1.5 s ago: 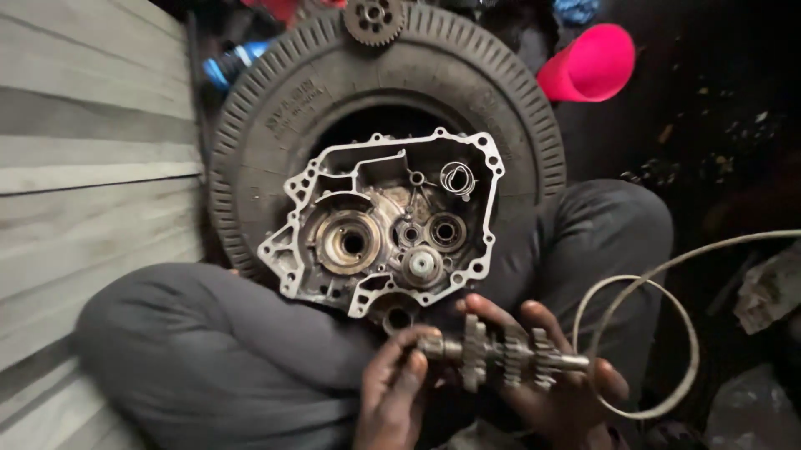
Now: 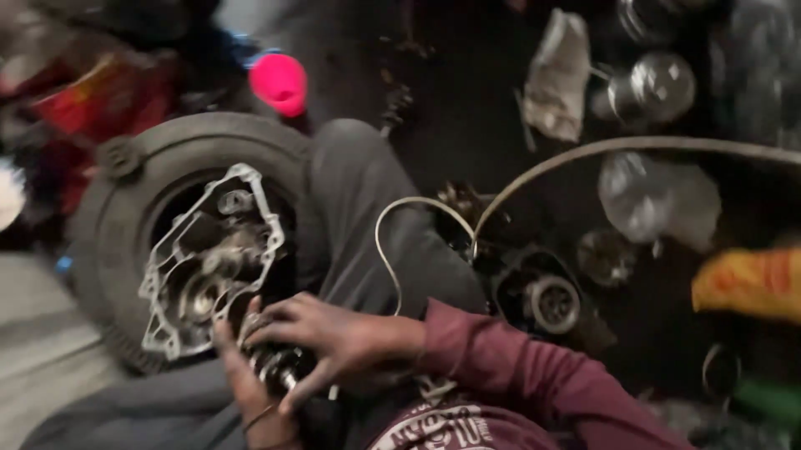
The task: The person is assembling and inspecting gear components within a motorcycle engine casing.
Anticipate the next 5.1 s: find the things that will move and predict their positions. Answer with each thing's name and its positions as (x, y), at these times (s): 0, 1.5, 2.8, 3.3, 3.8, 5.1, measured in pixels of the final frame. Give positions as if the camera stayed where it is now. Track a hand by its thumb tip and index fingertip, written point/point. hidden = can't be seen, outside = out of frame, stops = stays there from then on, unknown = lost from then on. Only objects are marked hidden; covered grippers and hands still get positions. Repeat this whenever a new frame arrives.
transmission gear shaft: (273, 359) (292, 245) (180, 219) (117, 234) (149, 285) (176, 294)
left hand: (218, 327)/(258, 303) (180, 262)/(194, 246) (134, 201)/(191, 199) (22, 249)/(110, 204) (84, 310)/(144, 262) (118, 324)/(179, 272)
right hand: (300, 413)/(251, 344) (329, 215)/(281, 225) (186, 191)/(190, 209) (196, 201)/(194, 200) unknown

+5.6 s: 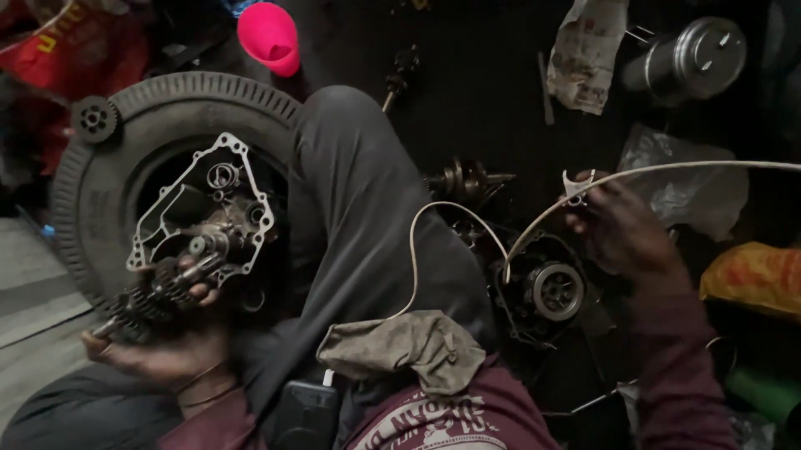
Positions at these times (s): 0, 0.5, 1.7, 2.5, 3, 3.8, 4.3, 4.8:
transmission gear shaft: (155, 297) (164, 291) (181, 295) (182, 291) (145, 212) (185, 205) (208, 206) (218, 201)
metal shift fork: (578, 189) (571, 273) (230, 295) (218, 306) (210, 266) (199, 212) (228, 215) hidden
left hand: (77, 338)/(146, 275) (83, 334)/(151, 272) (121, 341)/(177, 265) (139, 302)/(178, 259) (106, 196)/(164, 191) (151, 177)/(210, 182) (178, 190)/(216, 195) (199, 195)/(225, 202)
right hand: (597, 187)/(583, 183) (587, 290)/(574, 258) (232, 285)/(235, 278) (238, 309)/(212, 291) (195, 244)/(116, 179) (206, 226)/(160, 180) (248, 225)/(192, 186) (246, 203)/(180, 175)

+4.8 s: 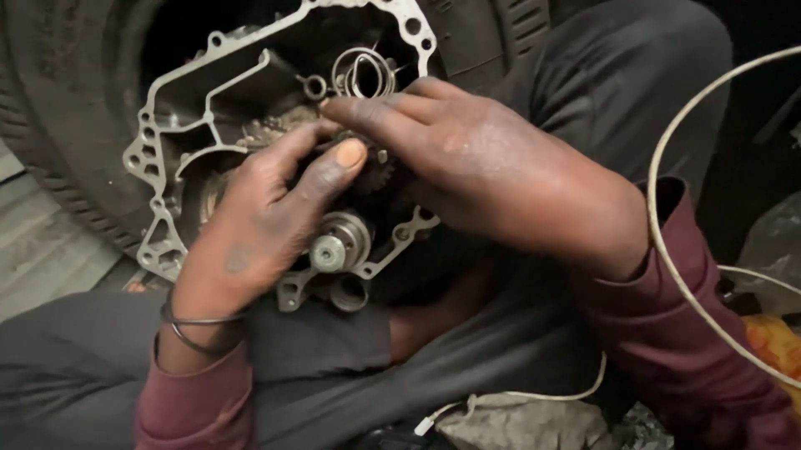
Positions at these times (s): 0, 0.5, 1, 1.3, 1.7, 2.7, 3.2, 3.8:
transmission gear shaft: (373, 165) (349, 171) (360, 175) (357, 172) (362, 182) (369, 180) (365, 179) (365, 175)
left hand: (352, 154)/(359, 143) (357, 161)/(361, 128) (358, 184)/(343, 144) (351, 280)/(358, 208) (370, 273)/(331, 222) (315, 221)/(304, 162) (327, 200)/(328, 143) (325, 289)/(341, 229)
right hand: (419, 186)/(329, 100) (416, 185)/(316, 109) (411, 164)/(328, 95) (404, 152)/(336, 96) (412, 168)/(338, 112) (420, 197)/(322, 123) (417, 185)/(334, 127) (425, 172)/(353, 96)

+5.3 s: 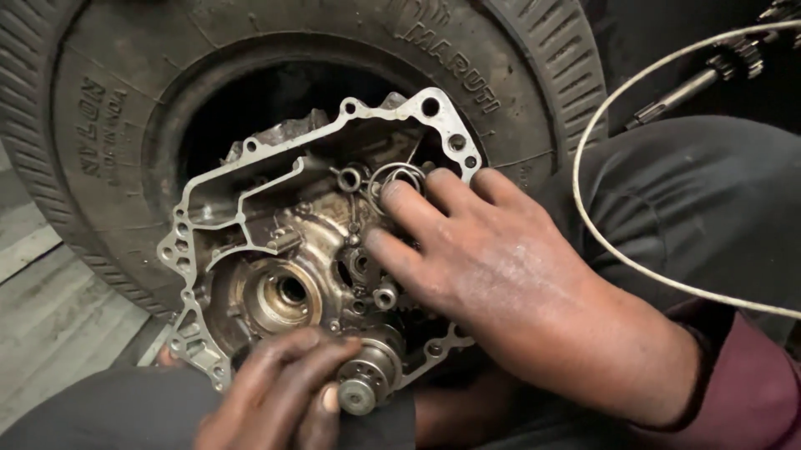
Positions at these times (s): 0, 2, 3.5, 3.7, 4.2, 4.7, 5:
transmission gear shaft: (392, 288) (418, 291) (418, 291) (418, 291) (418, 291) (406, 300) (411, 299)
metal shift fork: hidden hidden outside outside (500, 422) (472, 368) (467, 355)
left hand: (332, 384)/(341, 343) (370, 324)/(366, 286) (291, 337)/(291, 300) (295, 339)/(294, 300) (325, 334)/(322, 288) (361, 332)/(363, 291) (364, 332)/(370, 292)

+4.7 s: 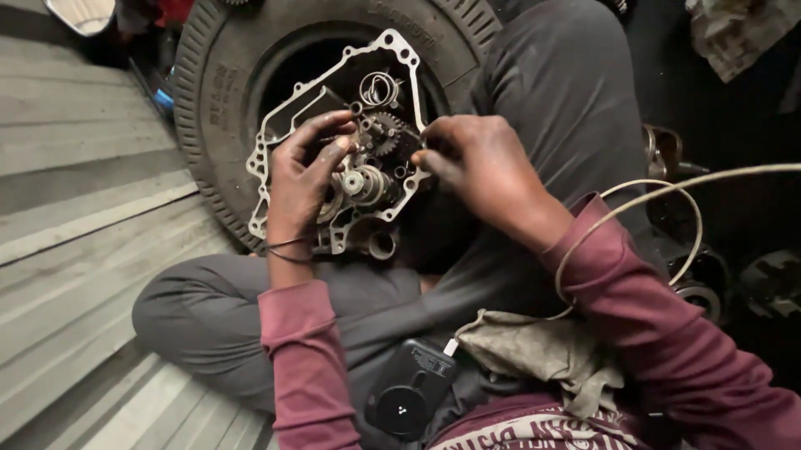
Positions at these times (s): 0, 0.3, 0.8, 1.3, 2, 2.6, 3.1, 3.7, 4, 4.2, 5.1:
metal shift fork: (418, 144) (414, 137) (400, 166) (402, 157) (399, 162) (400, 159) (405, 155) (403, 146) stops
left hand: (343, 140)/(344, 116) (346, 140)/(349, 116) (361, 140)/(367, 116) (360, 141)/(367, 117) (357, 147)/(361, 122) (358, 147)/(361, 124) (370, 159)/(362, 116) (381, 153)/(370, 120) (381, 149)/(368, 118) stops
right hand: (420, 156)/(428, 138) (414, 146)/(421, 144) (398, 185)/(418, 163) (417, 181)/(417, 150) (419, 184)/(418, 155) (405, 180)/(415, 151) (415, 173)/(419, 148) (414, 162)/(420, 138) (418, 164)/(420, 138) (417, 160)/(418, 133) (419, 165)/(421, 143)

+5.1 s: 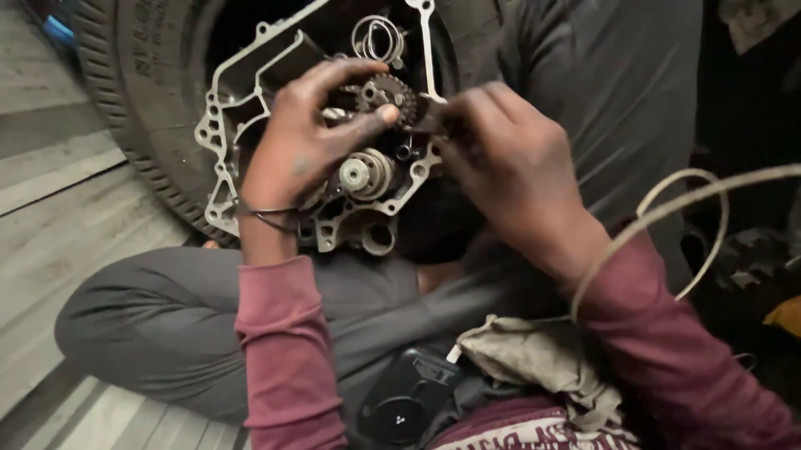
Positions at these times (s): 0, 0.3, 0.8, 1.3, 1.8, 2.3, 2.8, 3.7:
transmission gear shaft: (384, 100) (377, 95) (384, 99) (395, 94) (393, 92) (398, 91) (395, 91) (323, 39)
metal shift fork: (432, 117) (448, 103) (456, 105) (465, 83) (472, 76) (476, 72) (475, 73) (480, 68)
left hand: (397, 113)/(381, 67) (394, 115)/(380, 72) (409, 107)/(383, 75) (434, 121)/(385, 80) (434, 117)/(401, 85) (441, 109)/(384, 80) (441, 114)/(389, 71) (326, 0)/(340, 15)
right hand: (444, 139)/(454, 112) (460, 125)/(480, 103) (464, 123)/(484, 96) (471, 106)/(493, 85) (474, 96)/(500, 72) (480, 93)/(504, 71) (479, 94)/(504, 66) (486, 94)/(507, 65)

